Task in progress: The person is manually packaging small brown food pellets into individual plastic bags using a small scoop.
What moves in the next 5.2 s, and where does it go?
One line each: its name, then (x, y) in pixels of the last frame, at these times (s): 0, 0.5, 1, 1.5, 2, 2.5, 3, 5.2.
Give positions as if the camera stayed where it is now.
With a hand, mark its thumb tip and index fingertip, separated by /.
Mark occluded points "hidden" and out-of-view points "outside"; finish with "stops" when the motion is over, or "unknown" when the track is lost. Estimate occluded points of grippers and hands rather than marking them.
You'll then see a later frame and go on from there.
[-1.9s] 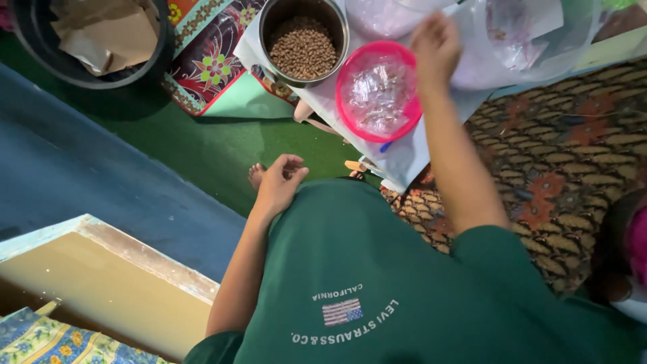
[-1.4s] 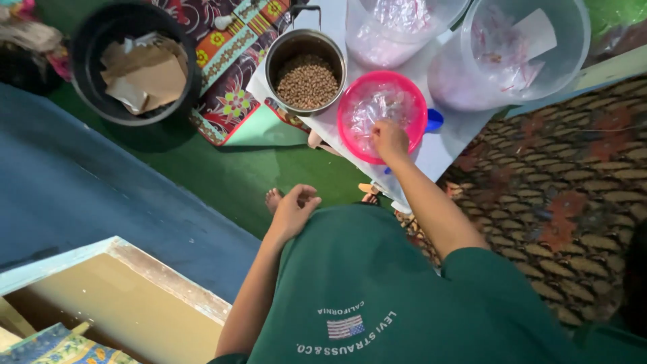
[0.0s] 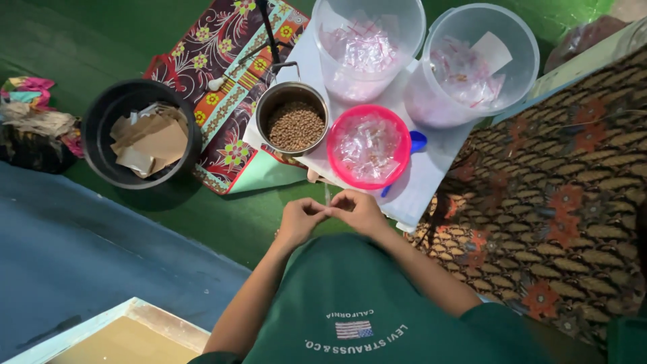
small clear plastic bag: (328, 197) (328, 203) (346, 200) (327, 205) (321, 200) (315, 198) (338, 194) hidden
left hand: (331, 214)/(327, 211) (334, 212)/(330, 211) (345, 204)/(351, 208) (319, 208)/(314, 213) (312, 206)/(312, 200) (302, 205)/(301, 195) (327, 200)/(323, 189) (291, 240)/(290, 233)
right hand: (327, 210)/(331, 204) (329, 206)/(328, 202) (348, 201)/(350, 202) (331, 206)/(337, 205) (328, 197)/(330, 183) (334, 197)/(333, 192) (358, 190)/(357, 185) (391, 67)/(397, 57)

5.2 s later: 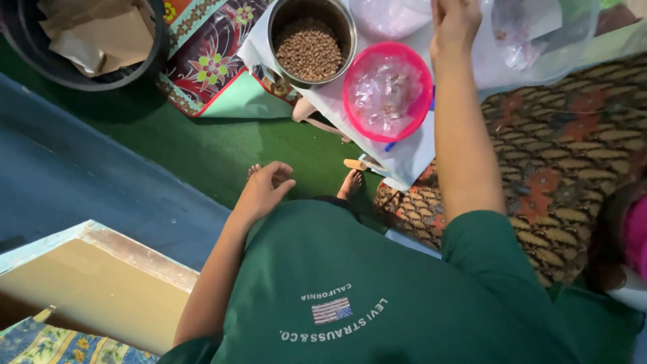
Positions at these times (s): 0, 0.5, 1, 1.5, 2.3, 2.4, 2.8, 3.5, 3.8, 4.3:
small clear plastic bag: hidden hidden hidden hidden (360, 139) (353, 153) (341, 142) (360, 151) (370, 149) (359, 146)
left hand: (293, 182)/(291, 175) (335, 182)/(333, 171) (350, 191)/(347, 181) (318, 177)/(315, 167) (344, 168)/(328, 124) (349, 167)/(343, 131) (338, 158)/(335, 143) (357, 161)/(353, 158) (371, 163)/(369, 162) (346, 151)/(351, 143)
right hand: outside (379, 122)/(382, 106) (384, 116)/(385, 113) (386, 113)/(391, 98) (375, 134)/(372, 128) (364, 142)/(362, 136) (357, 138)/(362, 121) (355, 158)/(363, 151) (375, 160)/(375, 156) (370, 149)/(374, 142)

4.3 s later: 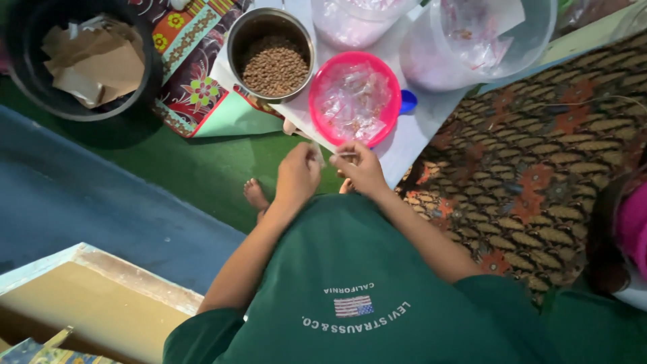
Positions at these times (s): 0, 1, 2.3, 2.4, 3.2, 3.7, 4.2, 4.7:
small clear plastic bag: (322, 157) (285, 61) hidden hidden hidden hidden hidden hidden
small clear plastic bag: hidden hidden hidden hidden (295, 170) (297, 169) (325, 173) (324, 161)
left hand: (310, 163)/(314, 155) (247, 181)/(246, 179) (303, 190)/(300, 185) (307, 189)/(304, 184) (289, 181)/(283, 157) (300, 177)/(298, 174) (332, 183)/(329, 184) (320, 171)/(314, 174)
right hand: (333, 159)/(338, 152) (293, 52)/(292, 49) (355, 121)/(356, 120) (357, 118)/(358, 115) (302, 177)/(296, 174) (316, 167)/(323, 151) (331, 176)/(331, 175) (333, 164)/(341, 151)

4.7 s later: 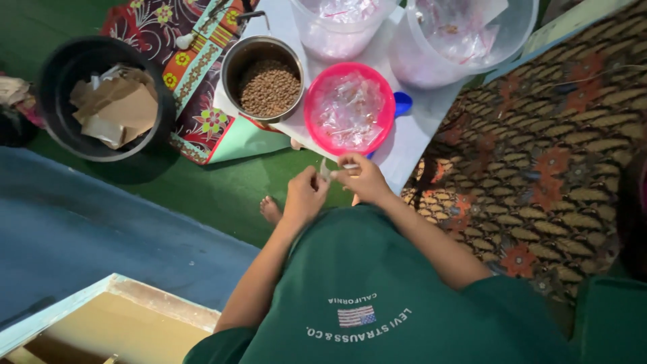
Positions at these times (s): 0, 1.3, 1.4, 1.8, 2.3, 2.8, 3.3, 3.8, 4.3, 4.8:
small clear plastic bag: (325, 172) (288, 44) hidden hidden hidden hidden hidden hidden hidden hidden
small clear plastic bag: hidden hidden hidden hidden hidden (325, 158) (295, 177) (298, 187) stops
left hand: (322, 182)/(317, 186) (241, 209)/(242, 214) (247, 208)/(247, 212) (280, 197)/(278, 198) (290, 206)/(288, 206) (300, 187)/(290, 167) (304, 193)/(301, 191) (312, 202)/(308, 199) (294, 194)/(289, 201) (288, 194)/(286, 196)
right hand: (334, 174)/(341, 160) (306, 27)/(305, 28) (336, 5)/(338, 4) (342, 90)/(345, 85) (349, 118)/(348, 114) (330, 157)/(327, 141) (300, 190)/(309, 183) (307, 192)/(306, 189) (304, 193)/(309, 191) (310, 180)/(304, 179)

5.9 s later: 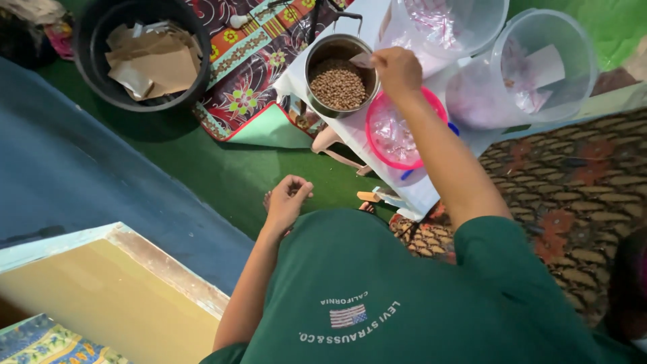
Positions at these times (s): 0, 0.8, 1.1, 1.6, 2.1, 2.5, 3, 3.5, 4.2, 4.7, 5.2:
small clear plastic bag: hidden hidden hidden (412, 134) (385, 170) (356, 165) (344, 163) (350, 165) (372, 168) (408, 121) (358, 75)
left hand: (310, 184)/(308, 188) (328, 181)/(325, 183) (335, 185)/(332, 186) (358, 186)/(353, 187) (388, 178)/(379, 167) (351, 168)/(350, 167) (343, 172)/(342, 172) (349, 176)/(346, 180) (372, 171)/(371, 172) (349, 166)/(344, 169) (312, 174)/(309, 179)
right hand: (374, 57)/(376, 67) (385, 149)/(390, 134) (395, 148)/(395, 143) (416, 137)/(417, 134) (397, 170)/(394, 167) (365, 175)/(366, 162) (345, 169)/(348, 164) (351, 170)/(350, 169) (385, 165)/(377, 163) (409, 116)/(408, 113) (368, 64)/(366, 59)

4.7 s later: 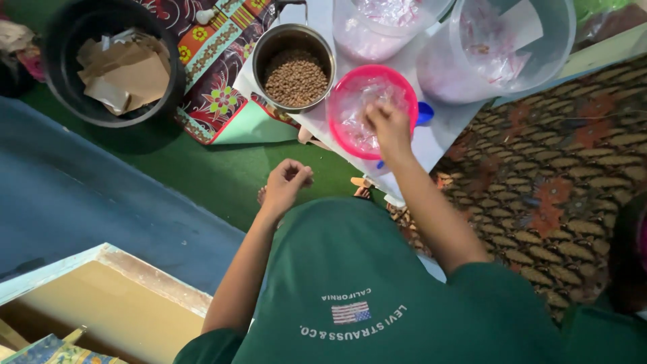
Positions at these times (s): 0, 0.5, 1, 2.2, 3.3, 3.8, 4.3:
small clear plastic bag: (366, 113) (308, 70) hidden hidden hidden hidden hidden
small clear plastic bag: hidden hidden hidden (381, 135) (297, 184) (327, 184) (374, 147)
left hand: (310, 169)/(306, 172) (272, 182)/(270, 187) (268, 184)/(266, 190) (330, 179)/(323, 169) (297, 188)/(296, 191) (317, 187)/(314, 188) (335, 180)/(332, 181)
right hand: (365, 108)/(366, 105) (316, 58)/(314, 52) unknown

